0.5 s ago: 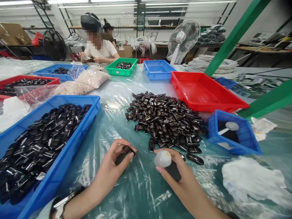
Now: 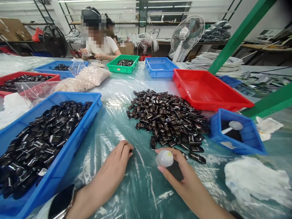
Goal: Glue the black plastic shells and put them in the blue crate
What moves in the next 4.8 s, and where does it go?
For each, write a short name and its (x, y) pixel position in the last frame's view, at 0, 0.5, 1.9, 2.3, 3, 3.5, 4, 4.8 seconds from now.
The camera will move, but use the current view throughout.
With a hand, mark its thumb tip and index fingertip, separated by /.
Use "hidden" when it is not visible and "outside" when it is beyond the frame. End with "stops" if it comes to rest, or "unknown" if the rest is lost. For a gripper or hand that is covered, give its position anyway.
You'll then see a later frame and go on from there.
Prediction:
translucent glue bottle with yellow nozzle: (165, 159) (164, 160) (167, 173) (173, 174) stops
black plastic shell: (130, 151) (128, 156) (133, 155) (137, 160) (138, 166) stops
left hand: (129, 155)/(136, 152) (131, 152)/(132, 159) (134, 157)/(143, 148) (137, 162)/(148, 154) (139, 170)/(146, 163) (141, 171)/(146, 164) (141, 172)/(146, 165) (141, 171)/(147, 162)
right hand: (160, 162)/(159, 152) (161, 164)/(159, 153) (163, 176)/(158, 163) (169, 178)/(162, 163) (168, 182)/(160, 165) stops

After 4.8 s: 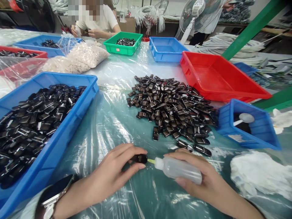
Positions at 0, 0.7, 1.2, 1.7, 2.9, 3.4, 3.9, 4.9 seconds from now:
translucent glue bottle with yellow nozzle: (180, 170) (180, 166) (180, 166) (180, 166) (180, 166) (185, 146) (171, 145) (171, 145)
black plastic shell: (139, 159) (139, 154) (139, 156) (139, 156) (136, 152) (130, 142) (131, 145) (126, 185)
left hand: (143, 163)/(149, 154) (136, 155)/(149, 146) (135, 158)/(148, 150) (135, 158)/(147, 151) (132, 153)/(143, 145) (128, 143)/(137, 135) (128, 147)/(138, 141) (124, 193)/(128, 169)
right hand: (173, 176)/(165, 158) (172, 176)/(167, 155) (174, 174)/(167, 154) (173, 174)/(166, 155) (173, 170)/(167, 156) (180, 151)/(177, 137) (167, 169)/(161, 164) (153, 161)/(144, 163)

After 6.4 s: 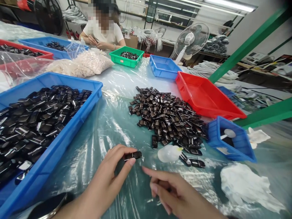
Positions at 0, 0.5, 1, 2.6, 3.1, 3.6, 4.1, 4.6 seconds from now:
translucent glue bottle with yellow nozzle: (169, 153) (169, 153) (169, 153) (169, 153) (169, 153) (169, 153) (169, 153) (169, 143)
black plastic shell: (133, 156) (140, 166) (143, 173) (145, 183) (149, 192) (148, 189) (148, 188) hidden
left hand: (133, 158)/(138, 153) (137, 168)/(146, 163) (139, 174)/(151, 168) (142, 184)/(152, 174) (143, 193)/(154, 181) (143, 192)/(152, 181) (146, 191)/(155, 179) (107, 154)/(113, 132)
right hand: (154, 180)/(144, 163) (161, 170)/(156, 173) (156, 170)/(155, 176) unknown

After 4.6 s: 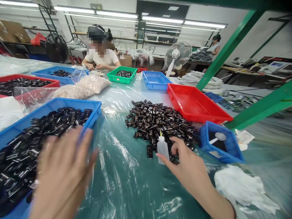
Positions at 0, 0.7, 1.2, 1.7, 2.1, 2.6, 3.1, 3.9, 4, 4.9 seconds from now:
translucent glue bottle with yellow nozzle: (162, 151) (173, 168) (172, 169) (172, 171) (178, 191) (176, 193) (174, 193) (171, 195) stops
black plastic shell: (150, 151) (144, 158) (131, 163) (127, 181) (132, 169) (135, 178) (137, 182) (138, 190) stops
left hand: (106, 166)/(111, 146) (147, 158)/(150, 157) (130, 165)/(137, 160) (137, 176)/(139, 171) (134, 170)/(143, 163) (141, 182)/(147, 175) (141, 186)/(149, 178) (144, 196)/(151, 186) (145, 196)/(152, 187) (145, 196)/(151, 183)
right hand: (159, 151)/(169, 139) (172, 170)/(171, 161) (170, 172)/(170, 163) (170, 175)/(169, 163) (169, 194)/(165, 176) (167, 199)/(162, 176) (166, 199)/(161, 177) (163, 206)/(157, 180) (163, 206)/(157, 180) (164, 206)/(158, 182)

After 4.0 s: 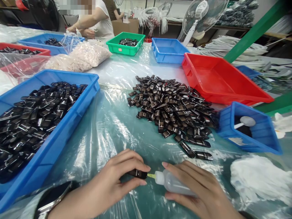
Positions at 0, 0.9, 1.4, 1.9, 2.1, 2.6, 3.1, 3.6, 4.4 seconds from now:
translucent glue bottle with yellow nozzle: (176, 182) (175, 183) (176, 183) (179, 183) (179, 183) (177, 182) (177, 182) (191, 160) (177, 150)
black plastic shell: (138, 173) (137, 173) (137, 174) (141, 172) (141, 173) (141, 173) (140, 173) (128, 148) (127, 149)
left hand: (145, 179)/(154, 172) (145, 180)/(153, 168) (143, 177)/(147, 176) (143, 180)/(149, 175) (143, 180)/(149, 173) (143, 179)/(149, 175) (143, 181)/(149, 174) (130, 149)/(136, 150) (127, 151)/(136, 147)
right hand: (165, 191)/(160, 165) (167, 191)/(162, 167) (169, 190)/(163, 165) (171, 194)/(165, 164) (170, 194)/(166, 168) (169, 192)/(164, 167) (170, 191)/(164, 166) (186, 164)/(182, 149) (134, 156)/(128, 151)

